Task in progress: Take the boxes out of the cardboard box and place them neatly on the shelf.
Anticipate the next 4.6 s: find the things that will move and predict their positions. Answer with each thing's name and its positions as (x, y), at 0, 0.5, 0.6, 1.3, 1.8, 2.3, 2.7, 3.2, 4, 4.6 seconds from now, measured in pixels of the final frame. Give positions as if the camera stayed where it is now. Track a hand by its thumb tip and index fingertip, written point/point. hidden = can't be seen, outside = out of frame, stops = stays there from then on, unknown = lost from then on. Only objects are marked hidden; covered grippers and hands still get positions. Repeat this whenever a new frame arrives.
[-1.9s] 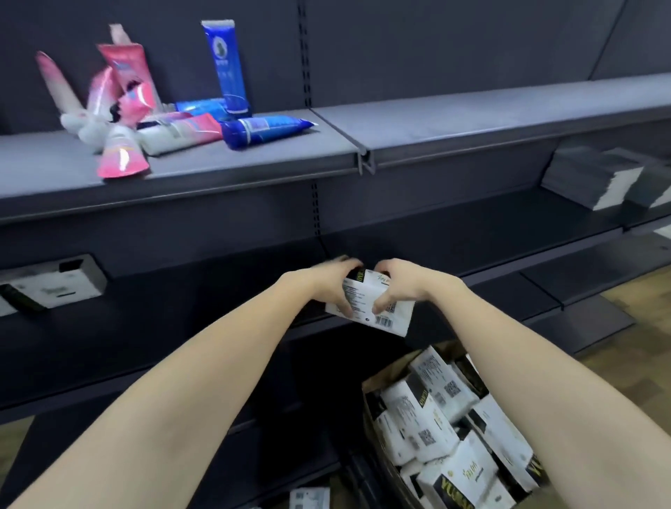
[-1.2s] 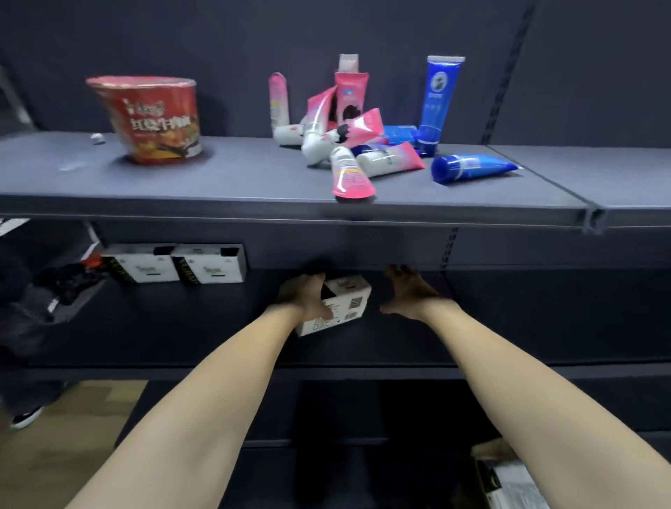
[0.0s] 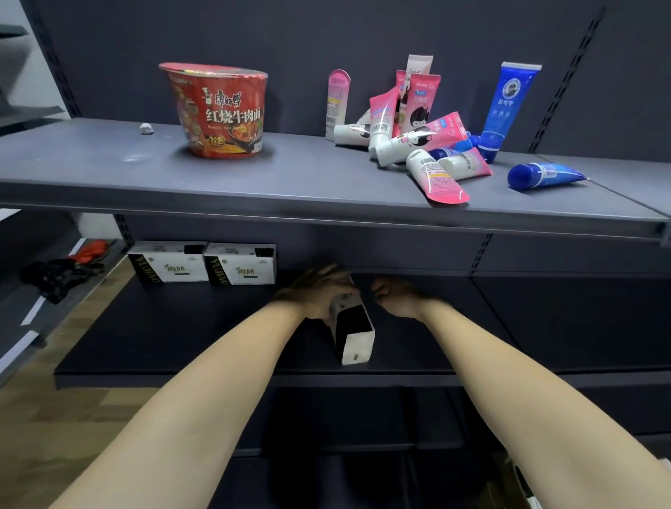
white and black YUJIAO box: (351, 327) (336, 314) (335, 314) (338, 291) (334, 307) (318, 283) (306, 264) stops
white and black YUJIAO box: outside outside outside outside outside outside outside outside outside (561, 498)
left hand: (331, 323)/(358, 288) (340, 311)/(336, 289) (340, 310)/(336, 289) (329, 287)/(322, 268) (279, 303)/(280, 275) (253, 287)/(254, 272) (246, 283)/(248, 268) (297, 285)/(295, 284) (567, 433)/(564, 424) (577, 469)/(570, 453)
right hand: (381, 296)/(370, 291) (380, 300)/(374, 288) (373, 304)/(372, 289) (341, 311)/(346, 288) (336, 312)/(340, 293) (324, 290)/(319, 272) (311, 273)/(310, 262) (344, 292)/(344, 273) (609, 484)/(615, 480) outside/(596, 487)

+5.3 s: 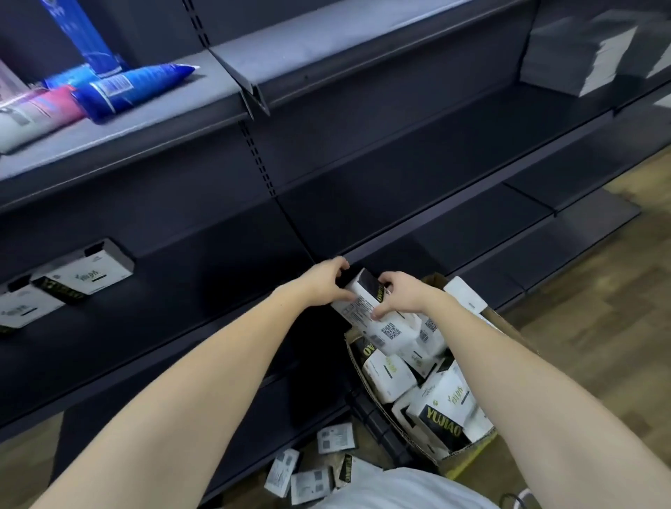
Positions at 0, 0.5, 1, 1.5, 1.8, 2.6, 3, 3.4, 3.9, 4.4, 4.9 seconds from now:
white and black YUJIAO box: (375, 313) (334, 273) (312, 244) (275, 237) (229, 242) (171, 256) (158, 247) stops
left hand: (355, 298)/(348, 268) (346, 260)/(327, 237) (299, 225)/(298, 232) (222, 241)/(226, 236) (170, 260)/(177, 249) (103, 293)/(109, 292) (100, 290)/(102, 293) (93, 293)/(97, 295) (144, 279)/(150, 279) (285, 266)/(290, 268) (394, 310)/(399, 309)
right hand: (371, 319)/(378, 281) (346, 277)/(351, 245) (319, 284)/(325, 223) (272, 252)/(283, 212) (220, 254)/(231, 217) (162, 262)/(169, 235) (153, 249)/(143, 226) (149, 257)/(137, 224) (198, 256)/(193, 242) (351, 274)/(354, 265) (442, 332)/(450, 315)

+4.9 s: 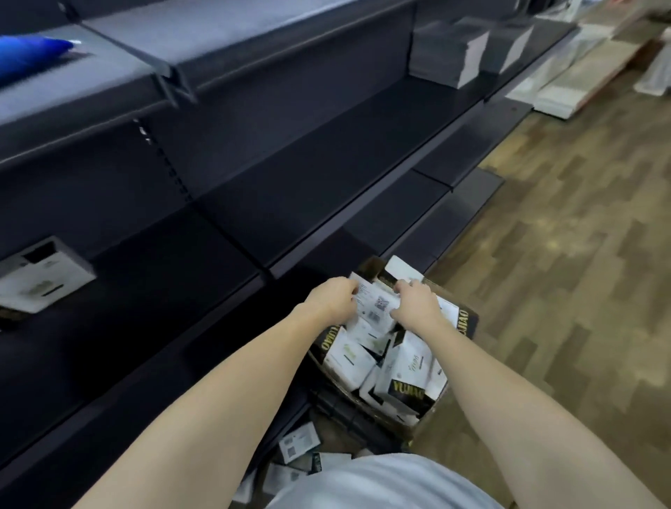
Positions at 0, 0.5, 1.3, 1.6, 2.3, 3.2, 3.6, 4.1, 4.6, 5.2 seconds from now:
white and black YUJIAO box: (453, 317) (432, 314) (419, 318) (381, 309) (311, 271) (153, 269) (123, 286) (123, 293) (135, 254) (117, 237)
left hand: (350, 298)/(354, 297) (389, 303)/(396, 296) (369, 274)/(355, 273) (366, 273)/(350, 270) (307, 254)/(280, 249) (139, 300)/(114, 296) (25, 337)/(25, 340) (28, 324)/(33, 327) (60, 296)/(62, 296) (64, 290)/(68, 294)
right hand: (394, 308)/(397, 292) (429, 338)/(436, 302) (420, 334)/(423, 302) (388, 325)/(385, 288) (312, 300)/(312, 240) (142, 265)/(155, 254) (90, 307)/(75, 269) (116, 309)/(105, 263) (136, 262)/(119, 231) (122, 238)/(87, 221)

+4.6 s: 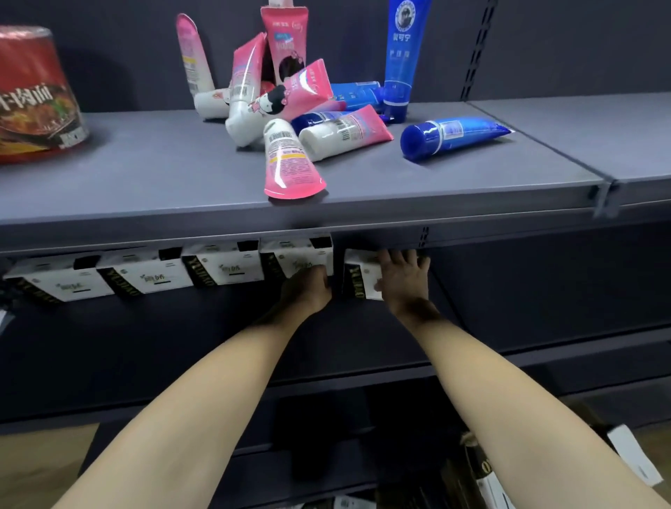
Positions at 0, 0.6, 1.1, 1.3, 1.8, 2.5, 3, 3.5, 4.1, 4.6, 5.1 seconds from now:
white and black YUJIAO box: (377, 276) (364, 253) stops
white and black YUJIAO box: (632, 454) (632, 454) (632, 454) (632, 454) (632, 454) (631, 456) (607, 442) (638, 420) (504, 367) (362, 316) (213, 299)
left hand: (325, 283)/(323, 283) (327, 279)/(327, 283) (331, 280)/(329, 281) (353, 279)/(353, 276) (500, 339)/(500, 339) (587, 462)/(590, 452) (587, 437)/(582, 425) (589, 412)/(584, 399) (528, 367)/(504, 323) (362, 308)/(360, 296) (155, 311)/(148, 306)
right hand: (380, 285)/(383, 254) (375, 258)/(359, 233) (377, 264)/(367, 229) (396, 270)/(385, 242) (561, 379)/(565, 364) (630, 489)/outside (607, 454)/(631, 440) (662, 413)/outside (540, 330)/(539, 321) (364, 315)/(367, 299) (210, 307)/(232, 275)

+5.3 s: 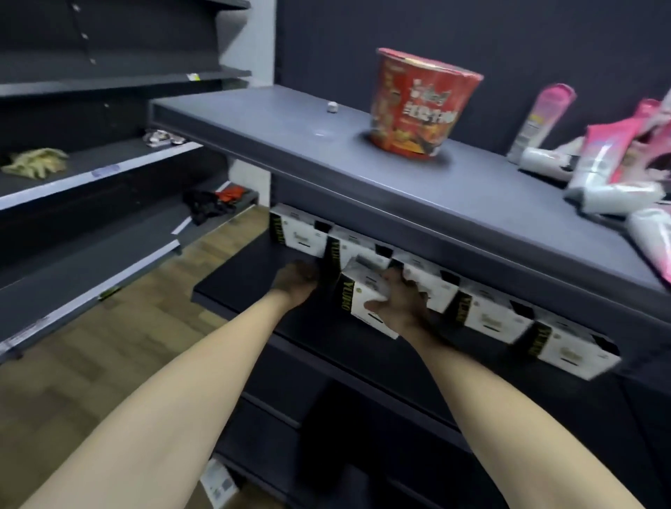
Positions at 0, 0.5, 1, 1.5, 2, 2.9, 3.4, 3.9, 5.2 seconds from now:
white and black YUJIAO box: (372, 298) (303, 263) (295, 243) stops
left hand: (315, 279)/(312, 275) (249, 263)/(256, 263) (246, 259)/(251, 255) (267, 255)/(274, 249) (413, 300)/(414, 296) outside outside outside outside
right hand: (365, 303)/(381, 278) (301, 266)/(303, 239) (296, 245)/(295, 227) (312, 259)/(302, 229) (449, 325)/(447, 311) outside outside outside outside

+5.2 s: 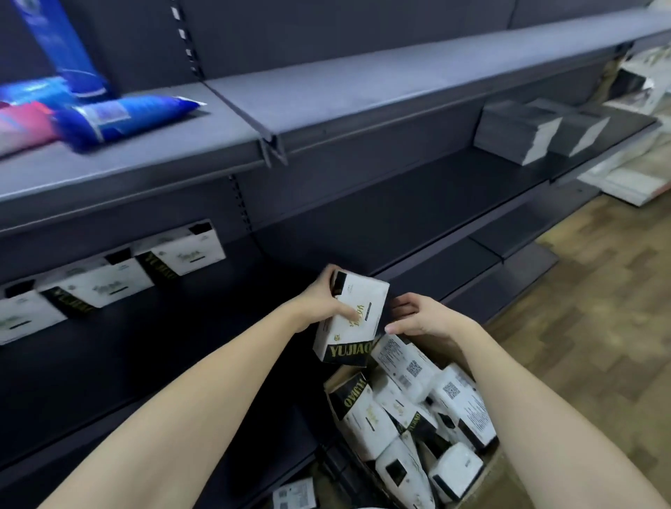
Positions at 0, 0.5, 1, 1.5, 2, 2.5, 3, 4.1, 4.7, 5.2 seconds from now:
white and black YUJIAO box: (352, 317) (191, 294) outside outside outside outside outside outside outside outside
left hand: (356, 319)/(346, 279) (199, 293)/(179, 260) outside outside outside outside outside outside outside outside
right hand: (387, 334)/(390, 306) (213, 318)/(222, 280) (41, 374)/(55, 327) outside outside outside outside outside outside outside

